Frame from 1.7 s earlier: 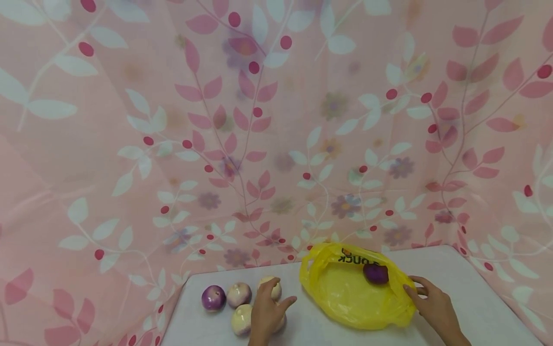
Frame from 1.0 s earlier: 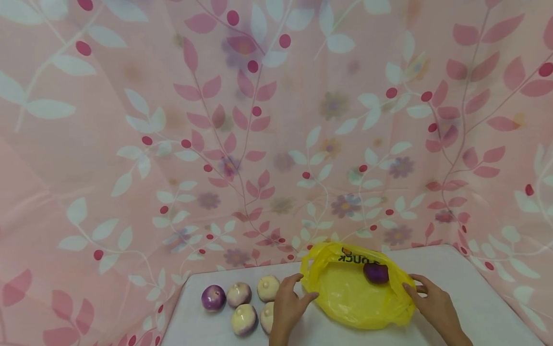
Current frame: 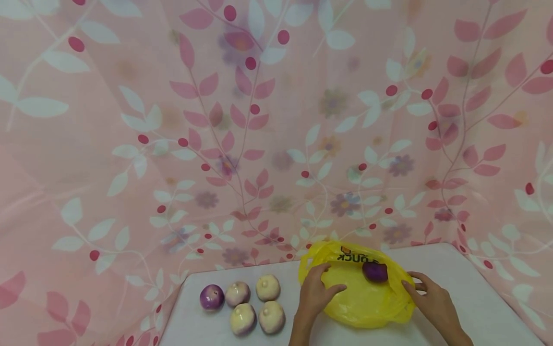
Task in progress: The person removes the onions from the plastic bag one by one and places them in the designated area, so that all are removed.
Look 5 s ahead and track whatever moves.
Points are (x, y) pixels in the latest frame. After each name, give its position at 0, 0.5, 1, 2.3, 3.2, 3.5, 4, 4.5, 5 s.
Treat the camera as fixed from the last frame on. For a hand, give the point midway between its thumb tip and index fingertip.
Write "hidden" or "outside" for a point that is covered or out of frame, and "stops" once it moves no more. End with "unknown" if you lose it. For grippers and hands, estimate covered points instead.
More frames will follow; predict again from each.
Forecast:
left hand: (337, 277) (351, 274) (360, 273) (380, 261) (383, 269) stops
right hand: (405, 280) (405, 279) (405, 278) (405, 277) (405, 276) (405, 276) (402, 271) (391, 258) (381, 255)

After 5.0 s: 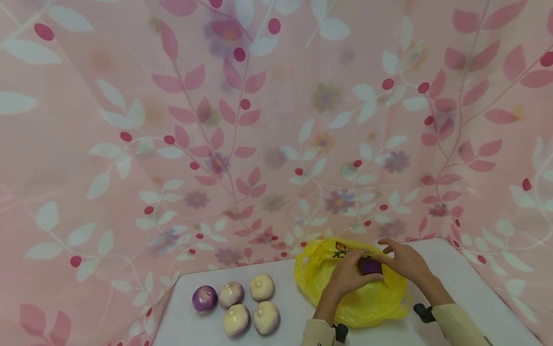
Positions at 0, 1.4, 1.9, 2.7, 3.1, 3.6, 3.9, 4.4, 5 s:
dark purple onion: (370, 267) (367, 269) (366, 270) (364, 272) (364, 272) (364, 273) (364, 273) (360, 273) (355, 275)
left hand: (377, 264) (372, 265) (368, 267) (367, 272) (367, 274) (367, 274) (367, 274) (363, 276) (358, 276)

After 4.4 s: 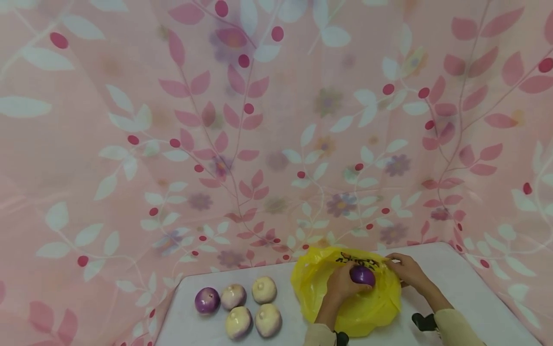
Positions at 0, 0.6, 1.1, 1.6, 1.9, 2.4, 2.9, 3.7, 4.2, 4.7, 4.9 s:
dark purple onion: (362, 276) (357, 278) (348, 279) (333, 280) (322, 279) (302, 280) (275, 284) (243, 290) (218, 300) (210, 311) (210, 314)
left hand: (365, 279) (360, 278) (352, 280) (337, 281) (324, 279) (303, 281) (276, 285) (242, 291) (217, 299) (209, 309) (207, 313)

